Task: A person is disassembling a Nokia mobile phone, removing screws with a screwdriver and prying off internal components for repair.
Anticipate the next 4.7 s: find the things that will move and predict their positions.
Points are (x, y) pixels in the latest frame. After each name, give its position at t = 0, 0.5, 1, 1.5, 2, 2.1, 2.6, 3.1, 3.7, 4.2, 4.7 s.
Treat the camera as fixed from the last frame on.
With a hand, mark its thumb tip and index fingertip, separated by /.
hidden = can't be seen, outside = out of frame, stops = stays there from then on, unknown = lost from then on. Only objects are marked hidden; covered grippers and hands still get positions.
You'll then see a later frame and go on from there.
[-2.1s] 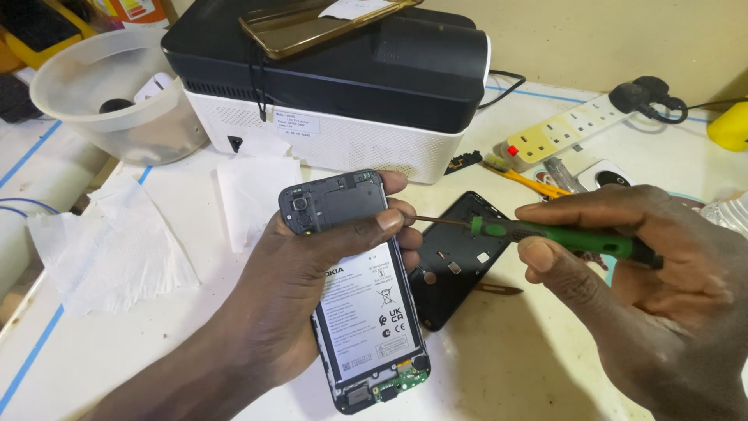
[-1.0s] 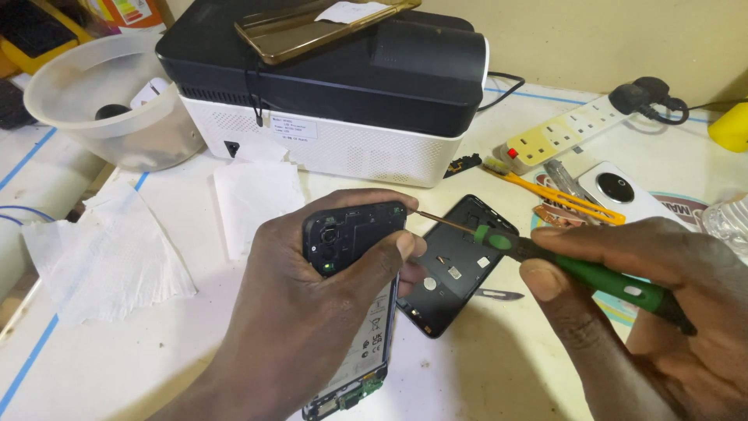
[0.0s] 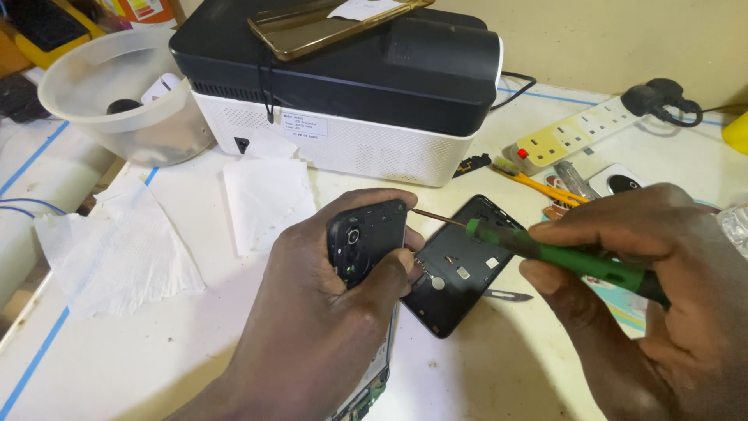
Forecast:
opened Nokia phone: (366, 298) (367, 318) (376, 325) (386, 333) (390, 335) (391, 337) (384, 336) (404, 343) (417, 338) (360, 303) (364, 309)
green and black screwdriver: (547, 253) (516, 238) (504, 241) (513, 244) (517, 250) (513, 254) (544, 250) (473, 221) (489, 209) (568, 212) (547, 245)
left hand: (400, 254)/(416, 210) (407, 300)/(421, 275) (416, 316)/(426, 267) (423, 328)/(441, 281) (428, 329)/(445, 306) (429, 332)/(442, 303) (431, 289)/(445, 283) (465, 304)/(422, 275) (428, 235)/(476, 274) (371, 173)/(436, 246) (412, 228)/(415, 229)
right hand: (540, 259)/(550, 223) (522, 249)/(506, 236) (521, 241)/(525, 249) (529, 241)/(507, 229) (520, 258)/(503, 243) (522, 254)/(511, 251) (539, 263)/(532, 229) (469, 252)/(454, 252) (483, 247)/(481, 252) (556, 215)/(559, 209) (539, 243)/(545, 250)

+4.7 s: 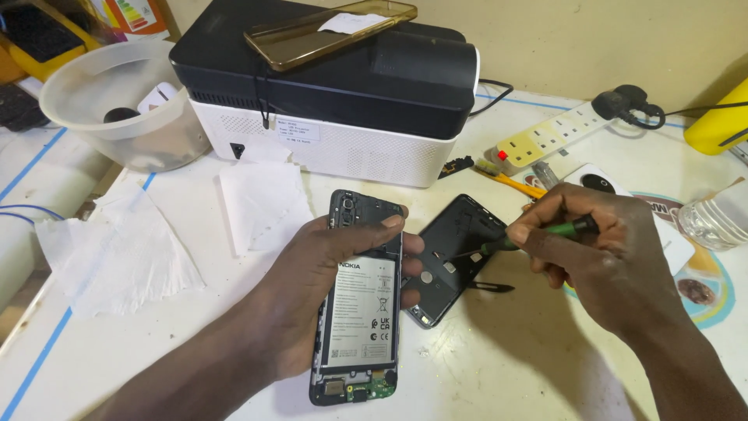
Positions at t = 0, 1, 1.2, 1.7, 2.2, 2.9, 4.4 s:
opened Nokia phone: (361, 299) (373, 295) (371, 293) (368, 290) (364, 289) (381, 311) (377, 316)
green and black screwdriver: (526, 239) (552, 235) (552, 236) (552, 242) (548, 250) (530, 252) (496, 233)
left hand: (403, 224)/(406, 226) (424, 249)/(428, 215) (422, 246)/(426, 214) (419, 241)/(419, 211) (415, 240)/(409, 209) (420, 262)/(421, 223) (418, 302)/(425, 235)
right hand: (519, 237)/(525, 243) (567, 242)/(563, 220) (566, 242)/(560, 219) (551, 253)/(555, 223) (540, 248)/(543, 230) (527, 255)/(538, 228) (510, 242)/(508, 235)

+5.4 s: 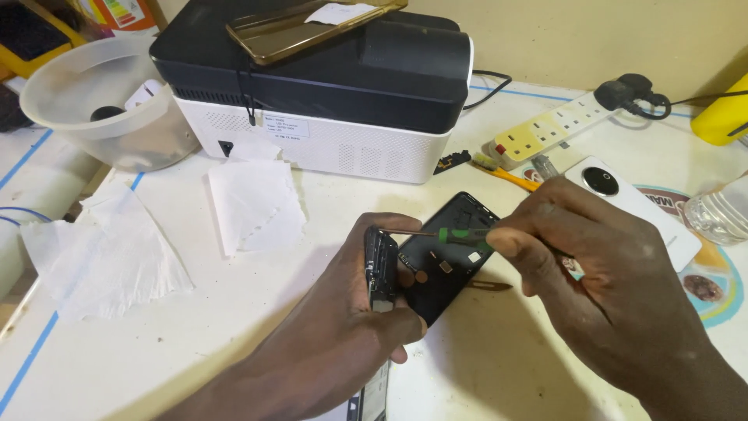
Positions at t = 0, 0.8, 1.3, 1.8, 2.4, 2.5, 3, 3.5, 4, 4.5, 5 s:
opened Nokia phone: (378, 322) (372, 322) (349, 305) (356, 310) (358, 310) (359, 308) (363, 307) (355, 300) (346, 288) (350, 292) (353, 293)
green and black screwdriver: (484, 236) (487, 244) (521, 222) (567, 220) (576, 217) (574, 218) (550, 244) (535, 241) (516, 243) stops
left hand: (411, 325)/(428, 246) (409, 313)/(422, 238) (384, 255)/(401, 234) (396, 264)/(404, 235) (398, 274)/(407, 239) (399, 269)/(408, 234) (418, 252)/(427, 238) (403, 243)/(405, 221) (386, 242)/(392, 207) (404, 265)/(405, 218) (407, 272)/(405, 223)
right hand: (496, 245)/(478, 231) (488, 265)/(477, 219) (524, 231)/(527, 214) (565, 220)/(562, 213) (570, 203)/(574, 209) (572, 206)/(572, 209) (562, 223)/(561, 230) (537, 225)/(541, 226) (512, 238)/(524, 221) (514, 234)/(524, 223) (504, 238)/(520, 223)

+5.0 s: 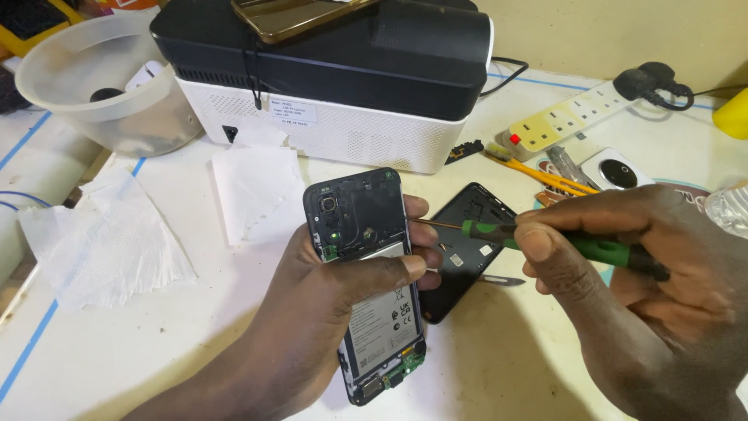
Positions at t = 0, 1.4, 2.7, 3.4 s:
green and black screwdriver: (540, 240) (519, 240) (582, 226) (586, 227)
left hand: (425, 266)/(423, 214) (419, 302)/(425, 229) (412, 250)/(417, 235) (429, 265)/(427, 231)
right hand: (532, 232)/(548, 216) (514, 252)/(507, 235) (574, 229)/(571, 218) (583, 224)/(585, 209)

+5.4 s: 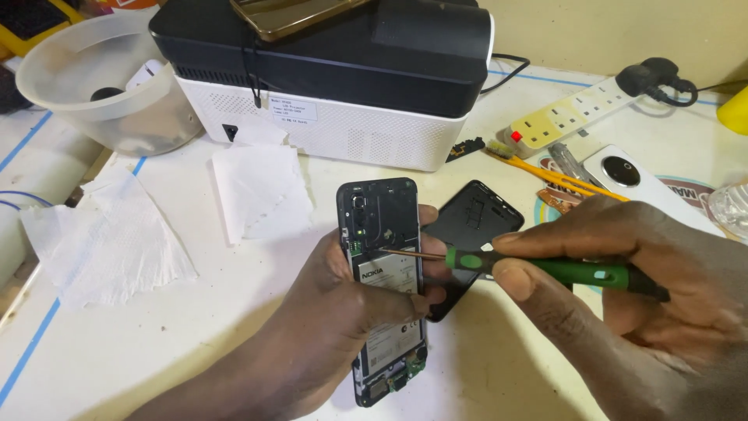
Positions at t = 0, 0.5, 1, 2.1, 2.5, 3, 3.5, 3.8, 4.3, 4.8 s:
opened Nokia phone: (383, 291) (386, 295) (386, 302) (385, 310) (389, 310) (370, 281) (328, 233) (310, 210) (354, 191) (419, 335)
green and black screwdriver: hidden hidden (500, 260) (519, 269) (526, 279) (559, 216) (467, 231) stops
left hand: (430, 307)/(434, 227) (445, 307)/(442, 234) (427, 319)/(407, 221) (437, 328)/(405, 217) (439, 326)/(409, 220) (407, 254)/(417, 217) (345, 183)/(355, 145) (321, 166)/(325, 117) (348, 166)/(368, 122) (439, 275)/(492, 278)

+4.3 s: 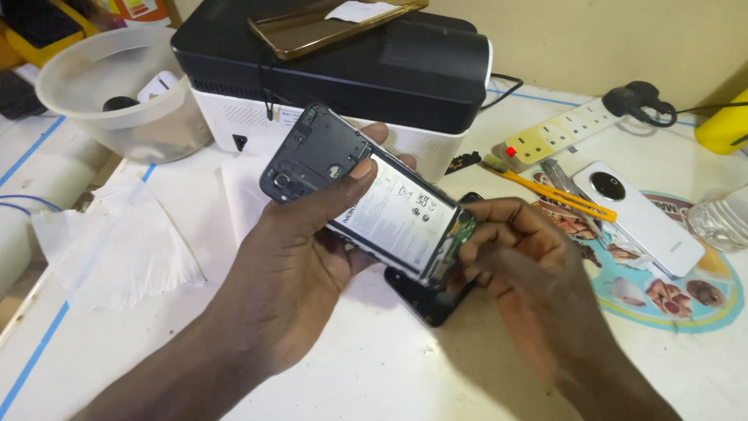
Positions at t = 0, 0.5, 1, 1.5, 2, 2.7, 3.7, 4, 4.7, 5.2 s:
opened Nokia phone: (367, 196) (429, 331) (455, 341) (448, 340) (463, 312) (479, 316) (430, 331) (383, 313) (363, 294) (366, 292)
green and black screwdriver: (471, 234) (471, 234) (471, 234) (471, 234) (471, 234) (471, 234) (471, 234) (484, 237) (534, 237) (560, 266)
left hand: (369, 173)/(383, 133) (451, 272)/(497, 278) (472, 283)/(528, 263) (469, 279)/(497, 292) (472, 310)/(460, 296) (474, 351)/(451, 332) (439, 249)/(403, 293) (394, 206)/(414, 252) (366, 180)/(423, 207) (368, 176)/(423, 223)
right hand: (470, 252)/(466, 217) (497, 256)/(498, 233) (496, 281)/(510, 265) (486, 281)/(480, 264) (480, 281)/(470, 264) (499, 319)/(490, 289) (544, 230)/(552, 208) (493, 253)/(486, 229) (551, 251)/(540, 229) (575, 278)/(552, 256)

